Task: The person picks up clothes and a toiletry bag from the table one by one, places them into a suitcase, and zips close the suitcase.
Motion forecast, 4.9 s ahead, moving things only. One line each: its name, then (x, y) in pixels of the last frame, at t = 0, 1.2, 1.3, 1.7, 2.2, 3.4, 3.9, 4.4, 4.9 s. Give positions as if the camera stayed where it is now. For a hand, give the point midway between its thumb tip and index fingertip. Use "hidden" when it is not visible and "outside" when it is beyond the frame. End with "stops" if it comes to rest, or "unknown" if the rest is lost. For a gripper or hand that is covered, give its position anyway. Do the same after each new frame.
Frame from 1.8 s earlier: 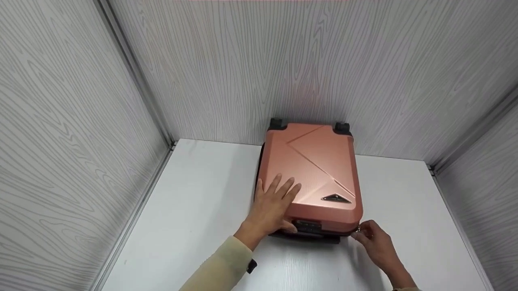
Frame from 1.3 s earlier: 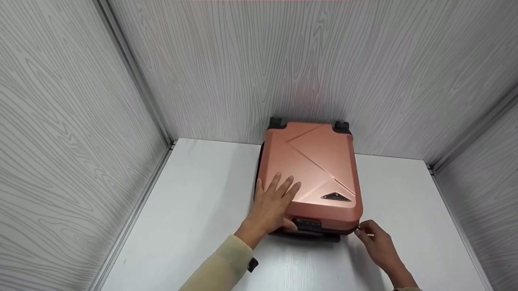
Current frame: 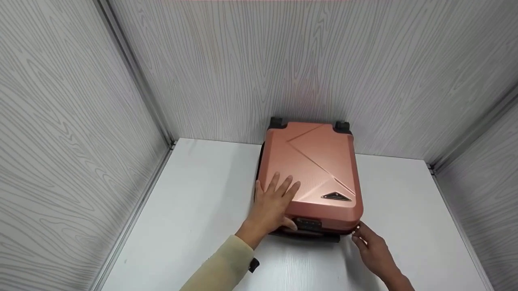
right hand: (348, 232) (344, 236) (344, 236) (342, 236) (342, 237) (340, 236) (340, 236) (339, 238) (343, 235)

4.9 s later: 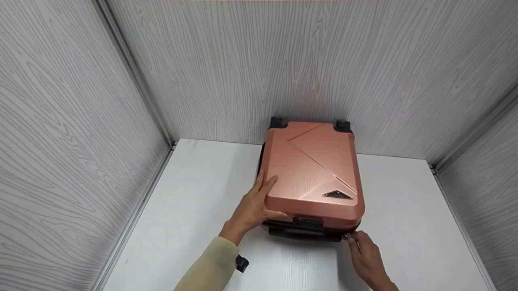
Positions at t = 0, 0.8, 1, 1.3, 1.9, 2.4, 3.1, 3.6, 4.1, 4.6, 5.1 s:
right hand: (345, 234) (337, 235) (334, 236) (327, 235) (324, 235) (325, 236) (326, 235) (324, 236) (321, 235) (313, 234) (308, 232)

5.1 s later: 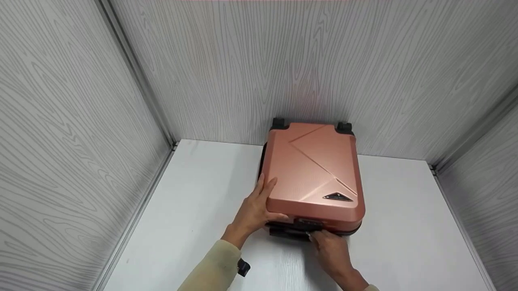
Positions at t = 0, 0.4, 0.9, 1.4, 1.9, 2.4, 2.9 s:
left hand: (279, 193) (278, 193) (279, 193) (278, 193) (279, 193) (278, 192) (271, 178)
right hand: (308, 234) (301, 235) (294, 233) (296, 234) (285, 232) (283, 232) (324, 205)

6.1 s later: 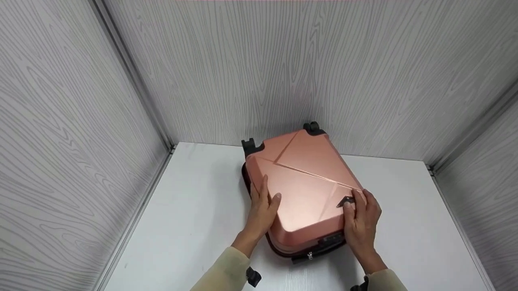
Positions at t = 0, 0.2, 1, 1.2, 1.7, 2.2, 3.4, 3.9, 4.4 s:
rose-gold hard-shell suitcase: (303, 188) (299, 188) (298, 188) (299, 188) (302, 186) (303, 186) (302, 179) stops
left hand: (269, 179) (268, 184) (251, 171) (251, 171) (259, 177) (258, 176) (249, 171) (245, 170) (250, 174)
right hand: (347, 193) (347, 188) (336, 195) (335, 196) (345, 187) (346, 187) (341, 183) (340, 186) (339, 190)

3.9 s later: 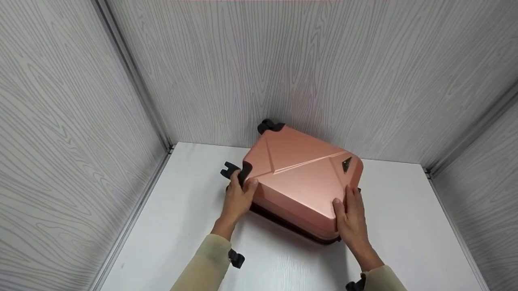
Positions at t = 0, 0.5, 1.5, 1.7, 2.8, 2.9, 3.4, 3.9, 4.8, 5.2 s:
left hand: (245, 171) (249, 174) (256, 193) (254, 194) (272, 185) stops
right hand: (339, 187) (338, 191) (345, 179) (345, 179) (351, 175) (357, 176) (352, 188) (349, 195) (355, 204) (354, 212)

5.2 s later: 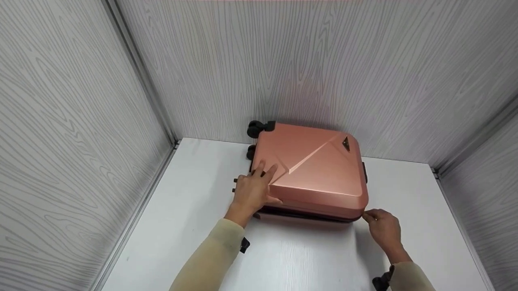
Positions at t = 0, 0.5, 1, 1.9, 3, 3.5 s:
right hand: (360, 211) (357, 208) (360, 210) (356, 213) (362, 200) (358, 212)

